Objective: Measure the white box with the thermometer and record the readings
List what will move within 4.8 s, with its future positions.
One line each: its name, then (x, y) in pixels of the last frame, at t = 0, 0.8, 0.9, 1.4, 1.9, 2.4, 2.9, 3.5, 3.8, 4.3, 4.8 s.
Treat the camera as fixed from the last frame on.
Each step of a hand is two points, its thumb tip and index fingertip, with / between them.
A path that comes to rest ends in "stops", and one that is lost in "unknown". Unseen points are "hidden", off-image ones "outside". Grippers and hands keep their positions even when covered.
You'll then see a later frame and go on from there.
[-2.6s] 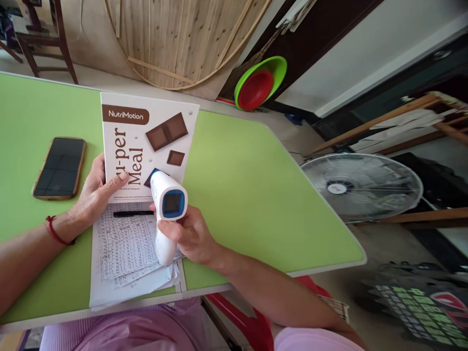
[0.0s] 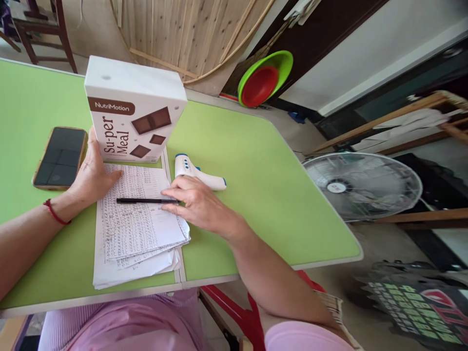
black pen: (147, 201) (186, 183) stops
right hand: (163, 205)/(162, 199) (159, 184)/(160, 185) (159, 184)/(160, 187) (156, 186)/(157, 188) (157, 185)/(159, 189) (157, 186)/(159, 190) (159, 184)/(161, 188) stops

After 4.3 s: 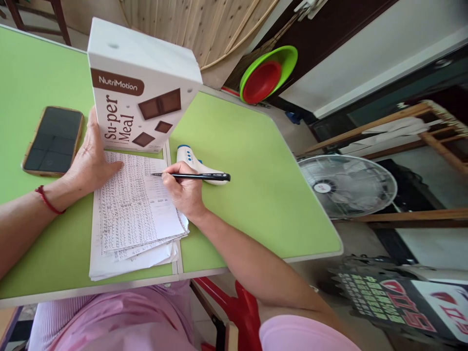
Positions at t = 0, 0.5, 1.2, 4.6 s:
white NutriMotion box: (141, 94) (141, 94) (141, 94) (143, 109)
white and blue infrared thermometer: (195, 164) (195, 164) (195, 164) (161, 182)
black pen: (191, 175) (188, 176) (188, 176) (138, 221)
left hand: (120, 164)/(107, 106) (120, 164)/(110, 110) (120, 163)/(110, 106) (128, 140)/(116, 124)
right hand: (164, 174)/(166, 179) (161, 174)/(163, 179) (161, 174)/(163, 179) (149, 195)/(154, 199)

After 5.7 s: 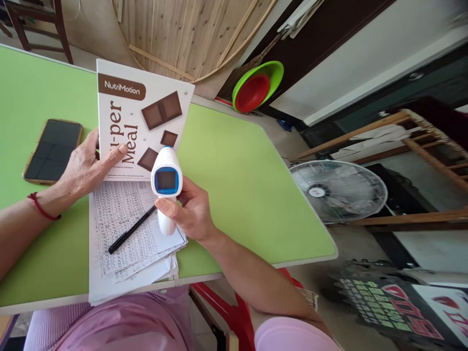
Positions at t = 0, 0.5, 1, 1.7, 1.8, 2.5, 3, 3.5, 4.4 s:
white NutriMotion box: (141, 124) (134, 113) (142, 110) stops
white and blue infrared thermometer: (167, 187) (185, 169) (182, 172) (187, 178) stops
black pen: (134, 229) (134, 229) (134, 229) (205, 177) (199, 185) (183, 190) stops
stack of handwritten papers: (133, 238) (133, 238) (133, 238) (133, 238) (133, 238) (125, 224) stops
left hand: (129, 146)/(119, 141) (122, 142)/(106, 125) unknown
right hand: (152, 201)/(162, 196) (183, 185)/(190, 181) (184, 187)/(188, 182) (159, 192)/(162, 193) (160, 185)/(162, 185) (152, 190)/(155, 193) stops

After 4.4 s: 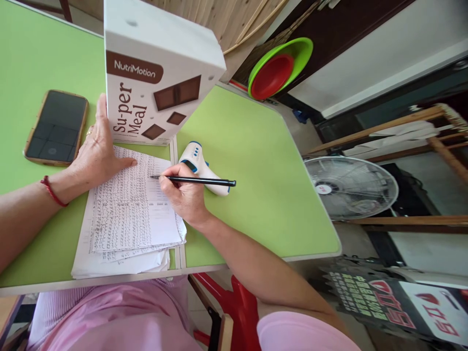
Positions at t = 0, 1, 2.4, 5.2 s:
white NutriMotion box: (157, 80) (157, 80) (157, 80) (155, 97)
white and blue infrared thermometer: (200, 166) (200, 166) (200, 166) (175, 178)
black pen: (194, 179) (198, 179) (196, 178) (140, 189)
left hand: (134, 165)/(109, 98) (133, 164)/(111, 98) (135, 165)/(111, 101) (133, 131)/(129, 118)
right hand: (161, 178)/(164, 182) (164, 178)/(168, 183) (164, 175)/(167, 181) (158, 192)/(167, 194)

